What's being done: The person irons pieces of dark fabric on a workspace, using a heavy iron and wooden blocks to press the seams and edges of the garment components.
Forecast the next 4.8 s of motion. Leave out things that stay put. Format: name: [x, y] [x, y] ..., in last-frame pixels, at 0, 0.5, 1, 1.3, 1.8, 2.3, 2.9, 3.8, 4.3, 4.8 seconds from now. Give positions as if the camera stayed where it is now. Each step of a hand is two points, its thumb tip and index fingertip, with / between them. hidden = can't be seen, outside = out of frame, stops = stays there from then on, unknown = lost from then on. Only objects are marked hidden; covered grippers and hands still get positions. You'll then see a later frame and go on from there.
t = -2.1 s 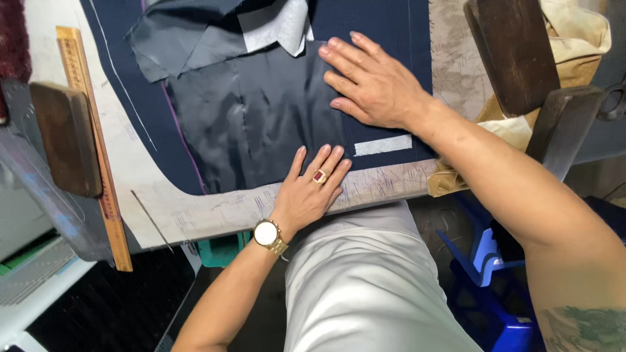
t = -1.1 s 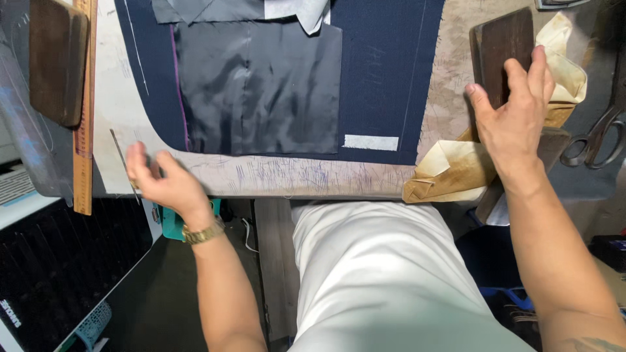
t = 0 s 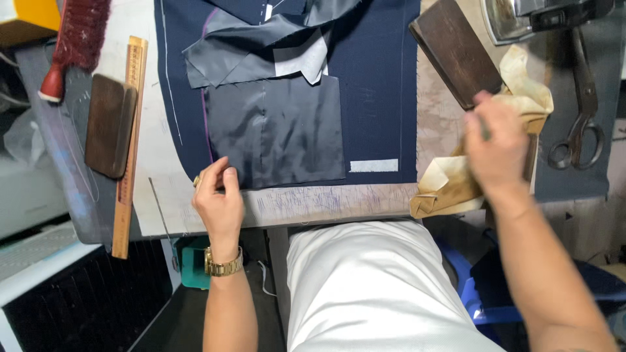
heavy steam iron: [536, 15] outside outside [437, 76] [350, 87] [339, 91] [322, 92] [327, 116] [337, 115] [340, 116]
wide dark wooden block: [455, 54] [455, 54] [455, 54] [455, 54] [455, 54] [455, 54] [455, 54] [455, 54] [455, 54] [444, 60]
left hand: [225, 170]/[224, 158] [282, 202]/[265, 196] [317, 190]/[322, 191] [333, 177]/[340, 187] [333, 177]/[339, 190] [332, 179]/[336, 196] [330, 180]/[334, 197] [328, 182]/[332, 198] [463, 135]/[458, 131] [474, 110]/[472, 94]
right hand: [465, 113]/[468, 109] [536, 18]/outside outside [461, 33]/[475, 37] [363, 124]/[376, 83] [370, 143]/[371, 97] [372, 148]/[375, 101] [372, 173]/[371, 125] stops

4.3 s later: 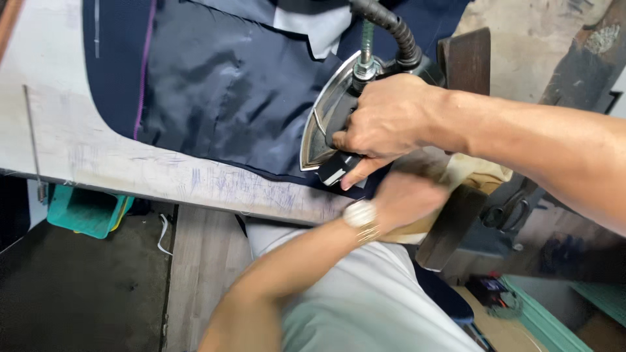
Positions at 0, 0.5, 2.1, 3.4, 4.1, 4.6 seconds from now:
heavy steam iron: [354, 117] [360, 126] hidden hidden [623, 141] [623, 141]
wide dark wooden block: [466, 78] [455, 93] [353, 110] [391, 94] stops
left hand: [451, 182]/[446, 174] [461, 156]/[465, 139] [347, 147]/[355, 125] [98, 87]/[60, 58] [203, 99]/[208, 86] [293, 118]/[302, 88]

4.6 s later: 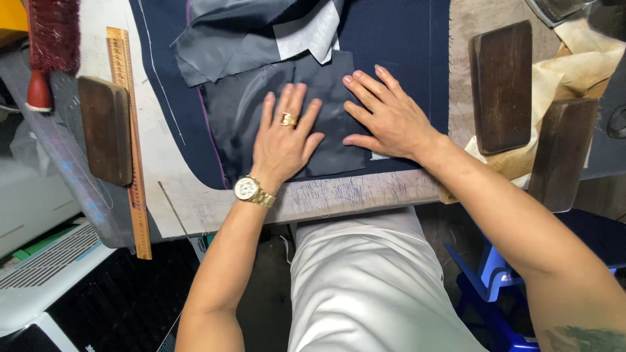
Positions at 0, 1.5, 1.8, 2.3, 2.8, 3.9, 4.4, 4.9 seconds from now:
heavy steam iron: [565, 9] outside [528, 80] [354, 136] [431, 177] outside stops
wide dark wooden block: [502, 88] [502, 88] [502, 88] [502, 88] [502, 88] [402, 83] [408, 63] [481, 89]
left hand: [319, 129]/[313, 102] [327, 153]/[306, 110] [325, 146]/[309, 104] [309, 147]/[290, 103] [306, 151]/[286, 106] [309, 150]/[291, 104] [299, 148]/[284, 114] [196, 176]/[175, 167]
right hand: [338, 139]/[344, 104] outside [581, 19]/[581, 60] [339, 126]/[375, 126] [411, 178]/[438, 165] [380, 117]/[389, 84] [383, 97]/[399, 63] [450, 114]/[474, 91]

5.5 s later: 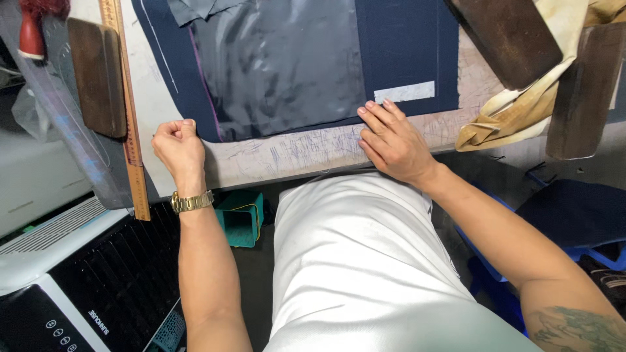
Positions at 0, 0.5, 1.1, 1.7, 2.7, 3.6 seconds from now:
heavy steam iron: outside outside outside outside [425, 13] outside
wide dark wooden block: [507, 34] [507, 34] [507, 34] [507, 34] [310, 99] outside
left hand: [188, 122]/[187, 126] [187, 122]/[186, 128] [202, 119]/[191, 110] [365, 57]/[375, 39] [329, 119]/[289, 60] outside
right hand: [356, 140]/[359, 132] [382, 145]/[386, 142] [398, 86]/[401, 82] outside outside outside

